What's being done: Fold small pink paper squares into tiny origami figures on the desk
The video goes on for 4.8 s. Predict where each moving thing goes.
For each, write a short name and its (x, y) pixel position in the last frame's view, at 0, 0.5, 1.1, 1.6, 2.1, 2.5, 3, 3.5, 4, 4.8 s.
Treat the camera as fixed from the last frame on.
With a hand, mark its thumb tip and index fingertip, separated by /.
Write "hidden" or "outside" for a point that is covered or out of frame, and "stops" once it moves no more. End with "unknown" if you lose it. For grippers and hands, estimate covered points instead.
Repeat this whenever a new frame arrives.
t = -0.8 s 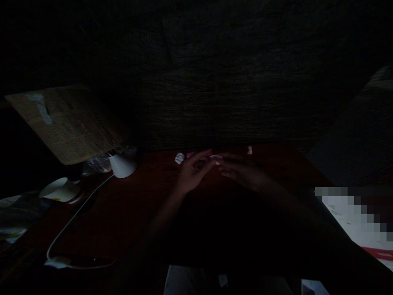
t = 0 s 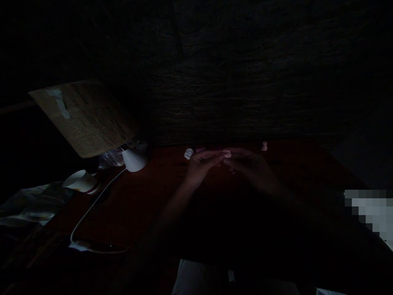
small folded pink paper piece: (227, 154) (227, 153) (225, 155) (224, 156) (223, 159) (223, 159) (218, 157) (220, 157) (226, 161) (229, 158)
left hand: (225, 156)/(225, 153) (224, 155)/(225, 153) (223, 154)/(224, 155) (225, 156)/(226, 152) (231, 164)/(229, 155) (225, 154)/(225, 151) (228, 157)/(227, 155) (229, 157)/(227, 160) (234, 166)/(231, 167) (232, 161)/(232, 160)
right hand: (223, 159)/(221, 153) (225, 157)/(222, 151) (225, 156)/(223, 154) (225, 156)/(222, 157) (225, 158)/(220, 160) (223, 157)/(219, 163) (222, 164)/(219, 163) (226, 162)/(221, 161) (227, 159)/(222, 157) (229, 153)/(225, 154)

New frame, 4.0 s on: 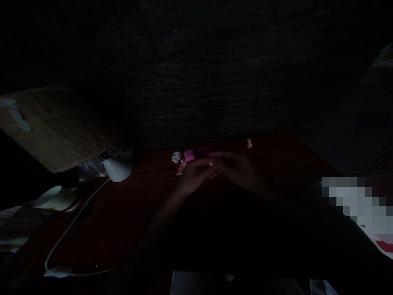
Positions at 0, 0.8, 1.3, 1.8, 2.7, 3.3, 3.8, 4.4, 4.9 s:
small folded pink paper piece: (211, 162) (215, 159) (212, 162) (213, 161) (214, 162) (214, 157) (213, 159) (217, 155) (214, 161)
left hand: (220, 167)/(217, 168) (217, 162)/(218, 160) (213, 158)/(215, 160) (214, 160)/(215, 159) (216, 159)/(218, 160) (212, 155)/(217, 161) (217, 159)/(220, 164) (218, 163)/(212, 156) (219, 166)/(217, 159)
right hand: (212, 160)/(207, 159) (214, 154)/(210, 156) (212, 156)/(209, 156) (213, 158)/(210, 160) (214, 161)/(212, 159) (213, 160)/(209, 156) (214, 158)/(211, 156) (218, 152)/(216, 153) (215, 158)/(213, 159)

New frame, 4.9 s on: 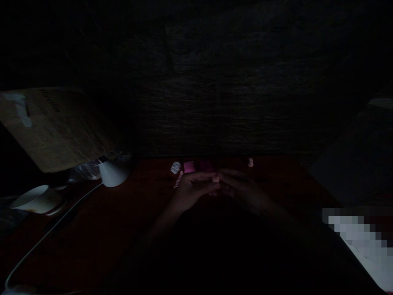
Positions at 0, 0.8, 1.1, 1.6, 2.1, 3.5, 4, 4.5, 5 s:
small folded pink paper piece: (216, 179) (218, 181) (218, 182) (217, 181) (211, 173) (217, 178) (213, 172) (211, 169) (208, 172)
left hand: (221, 185)/(219, 177) (220, 182)/(221, 179) (219, 183)/(219, 180) (219, 182)/(220, 177) (209, 174)/(211, 167) (220, 176)/(218, 178) (215, 172)/(214, 171) (213, 170)/(214, 173) (214, 171)/(212, 176)
right hand: (218, 177)/(215, 177) (218, 176)/(215, 184) (218, 177)/(213, 183) (218, 175)/(213, 182) (218, 177)/(211, 170) (218, 172)/(217, 170) (219, 167)/(216, 169) (210, 177)/(206, 176) (209, 179)/(205, 181)

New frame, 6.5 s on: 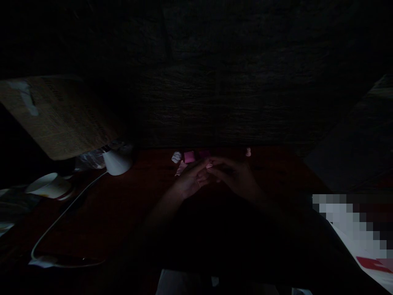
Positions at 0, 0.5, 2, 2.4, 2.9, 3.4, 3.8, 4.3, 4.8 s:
small folded pink paper piece: (209, 165) (209, 162) (209, 163) (212, 163) (212, 165) (214, 168) (216, 169) (216, 169) (212, 161)
left hand: (212, 157)/(208, 166) (211, 157)/(206, 164) (211, 157)/(208, 162) (212, 158)/(212, 161) (214, 160)/(211, 168) (215, 165)/(215, 165) (216, 167)/(217, 173) (214, 166)/(216, 171) (213, 163)/(213, 163)
right hand: (210, 169)/(205, 161) (210, 167)/(206, 162) (209, 167)/(207, 162) (208, 171)/(211, 149) (208, 173)/(209, 148) (207, 176)/(208, 150) (209, 176)/(208, 154) (209, 177)/(208, 155) (210, 170)/(209, 155)

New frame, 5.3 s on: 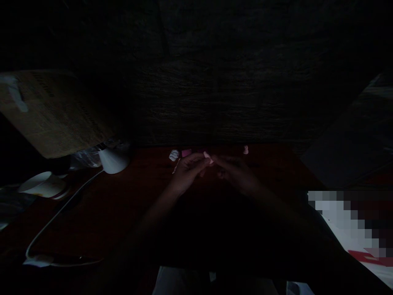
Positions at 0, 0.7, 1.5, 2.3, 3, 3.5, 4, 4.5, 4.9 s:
right hand: (211, 157)/(208, 164) (210, 159)/(209, 164) (209, 160)/(206, 160) (207, 169)/(209, 151) (211, 168)/(202, 157) (211, 167)/(204, 157) (212, 163)/(206, 155) (210, 162)/(206, 160) (211, 161)/(208, 161)

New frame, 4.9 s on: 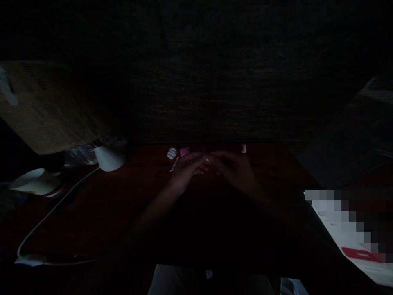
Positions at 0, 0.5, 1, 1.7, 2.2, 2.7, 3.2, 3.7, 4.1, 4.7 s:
left hand: (209, 156)/(208, 159) (208, 153)/(206, 158) (206, 152)/(205, 156) (209, 158)/(209, 154) (209, 158)/(207, 156) (212, 159)/(213, 159) (212, 161)/(212, 162) (213, 163)/(213, 162) stops

